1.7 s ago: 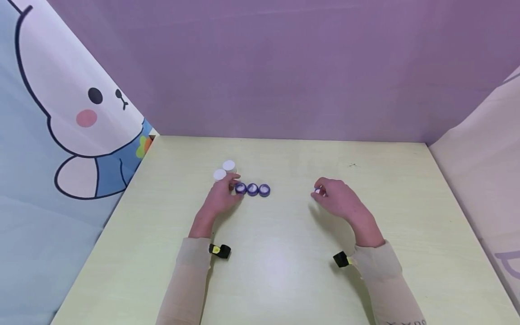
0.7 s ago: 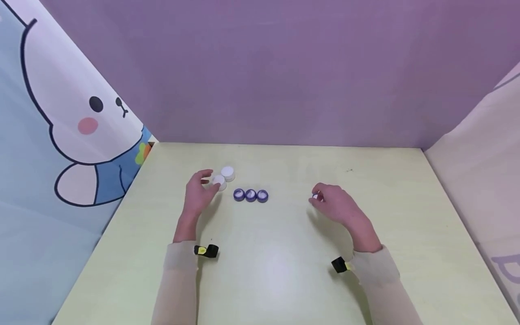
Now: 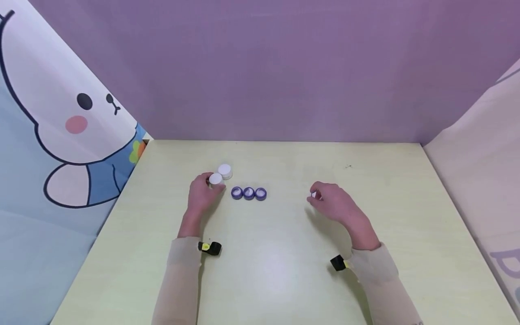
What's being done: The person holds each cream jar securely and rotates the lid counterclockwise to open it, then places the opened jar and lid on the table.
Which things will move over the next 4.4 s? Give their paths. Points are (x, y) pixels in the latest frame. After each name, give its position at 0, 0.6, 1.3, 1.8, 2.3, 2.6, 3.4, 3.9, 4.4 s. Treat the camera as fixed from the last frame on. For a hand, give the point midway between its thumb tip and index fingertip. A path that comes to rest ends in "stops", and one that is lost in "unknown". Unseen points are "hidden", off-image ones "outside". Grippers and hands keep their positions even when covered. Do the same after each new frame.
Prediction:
white cream jar: (216, 184) (216, 185) (220, 181) (252, 189) (259, 193) (262, 195) (270, 196) (273, 197) (277, 199)
white jar lid: (215, 179) (215, 179) (220, 176) (253, 185) (260, 188) (265, 190) (275, 192) (279, 194) (282, 197)
left hand: (216, 180) (215, 181) (222, 177) (254, 187) (262, 189) (265, 193) (274, 192) (277, 195) (281, 198)
right hand: (308, 197) (308, 198) (306, 199) (306, 199) (306, 199) (305, 199) (301, 199) (298, 200) (296, 200)

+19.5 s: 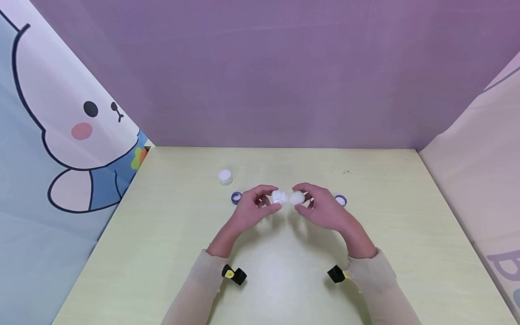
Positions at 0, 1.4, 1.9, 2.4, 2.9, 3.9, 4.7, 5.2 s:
white jar lid: (297, 198) (314, 188) (322, 189) stops
right hand: (293, 199) (311, 189) (319, 190) stops

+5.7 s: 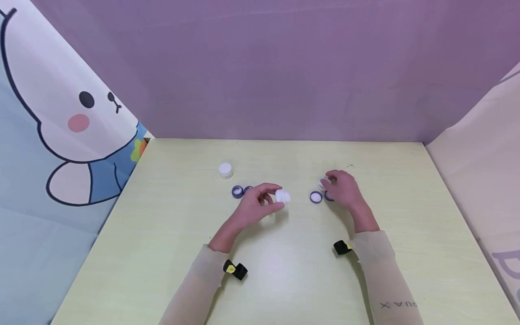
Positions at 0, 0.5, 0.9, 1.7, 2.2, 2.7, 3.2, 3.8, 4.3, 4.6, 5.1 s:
white cream jar: (283, 196) (282, 194) (280, 194) (275, 190) (265, 187) (248, 181) (235, 185) (234, 198) (239, 203) stops
left hand: (281, 197) (280, 196) (278, 195) (275, 190) (265, 188) (250, 183) (235, 186) (236, 201) (239, 205) stops
right hand: (323, 178) (328, 172) (323, 173) (314, 181) (313, 183) (313, 186) (312, 188) stops

